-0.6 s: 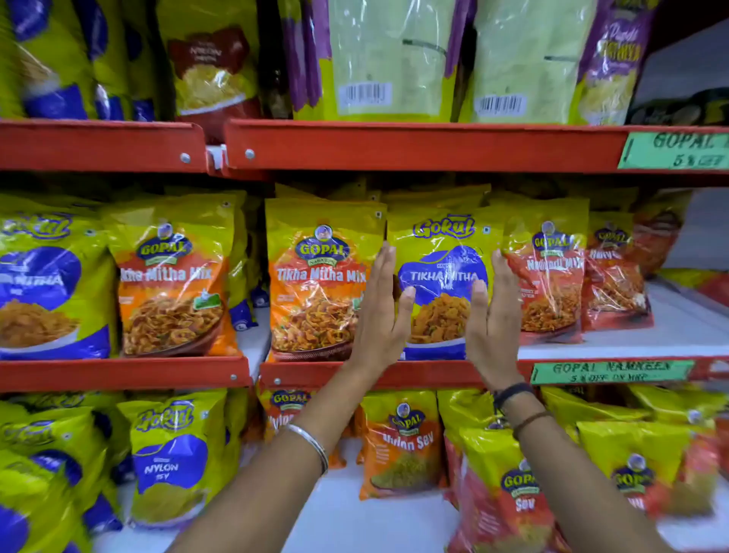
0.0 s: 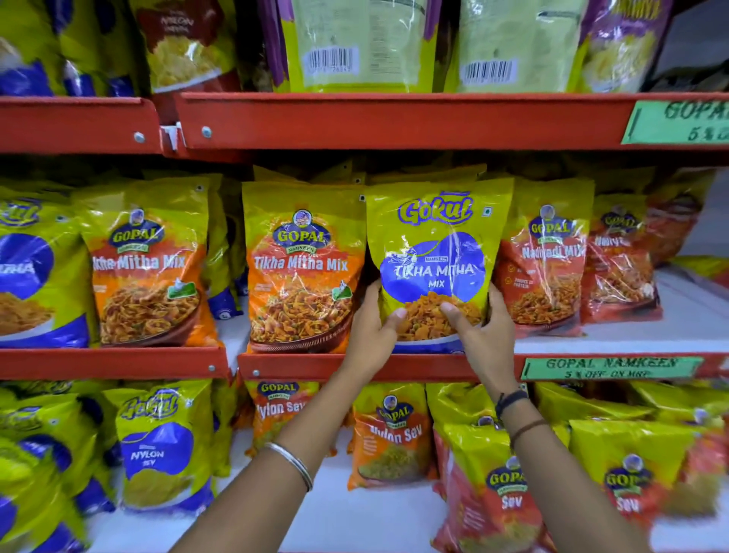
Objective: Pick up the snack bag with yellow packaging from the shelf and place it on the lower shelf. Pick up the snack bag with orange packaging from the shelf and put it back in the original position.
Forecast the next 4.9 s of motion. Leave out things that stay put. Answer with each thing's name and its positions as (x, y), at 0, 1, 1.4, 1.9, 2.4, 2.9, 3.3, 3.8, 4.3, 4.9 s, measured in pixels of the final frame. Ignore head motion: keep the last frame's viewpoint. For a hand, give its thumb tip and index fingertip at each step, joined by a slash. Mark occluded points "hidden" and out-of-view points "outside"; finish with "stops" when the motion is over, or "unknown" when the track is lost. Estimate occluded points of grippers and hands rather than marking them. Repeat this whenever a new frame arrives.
yellow and blue Gokul Tikha Mitha snack bag: (435, 265) (337, 460) (326, 453) (326, 463) stops
orange Gopal Tikha Mitha snack bag: (148, 265) (148, 265) (148, 265) (148, 265) (150, 260) (160, 251) (171, 359) (212, 354) (432, 238) (431, 265)
left hand: (403, 307)/(389, 276) (302, 508)/(296, 474) (285, 482)/(288, 454) (231, 417)/(243, 406) (135, 315)/(119, 296) (108, 340)/(68, 294) (123, 443)/(111, 404) (166, 442)/(145, 394) (378, 330)/(340, 282) (409, 314)/(391, 285)
right hand: (442, 298)/(471, 278) (341, 513)/(367, 475) (330, 476)/(354, 471) (267, 384)/(273, 373) (155, 312)/(198, 288) (177, 335)/(208, 299) (186, 423)/(229, 384) (226, 423)/(254, 386) (432, 316)/(451, 283) (454, 313)/(465, 292)

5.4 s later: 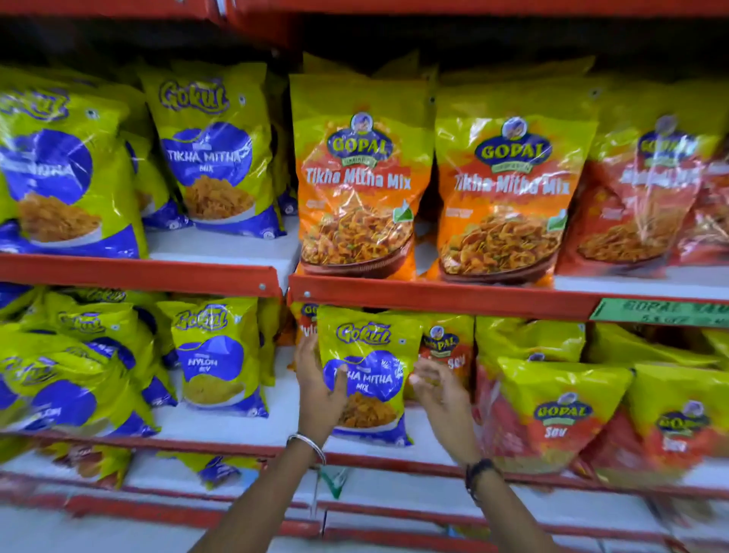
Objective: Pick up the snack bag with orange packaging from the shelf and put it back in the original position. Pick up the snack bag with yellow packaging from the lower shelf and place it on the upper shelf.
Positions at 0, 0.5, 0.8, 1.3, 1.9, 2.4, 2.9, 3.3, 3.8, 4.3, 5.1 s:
yellow and blue Gokul Tikha Mitha snack bag: (367, 374) (370, 379) (351, 375) (282, 271) (224, 167) (227, 185) (223, 186) (209, 184) (205, 181) stops
orange Gopal Tikha Mitha snack bag: (510, 185) (510, 185) (510, 185) (510, 185) (510, 185) (510, 185) (510, 185) (510, 185) (510, 185) (510, 185) (498, 198)
left hand: (346, 362)/(321, 333) (335, 426)/(331, 391) (301, 429)/(296, 394) (191, 336)/(178, 296) (143, 228)/(126, 194) (172, 213)/(163, 192) (151, 121)/(117, 134) (169, 166)/(157, 125) (211, 200)/(194, 152) (356, 207)/(350, 164) (448, 121)/(435, 130)
right hand: (411, 383)/(415, 367) (375, 418)/(384, 392) (348, 429)/(366, 397) (259, 332)/(294, 303) (213, 232)/(246, 199) (223, 201)/(250, 193) (240, 116)/(256, 132) (201, 165)/(215, 128) (246, 196)/(262, 155) (368, 204)/(379, 163) (575, 126)/(578, 156)

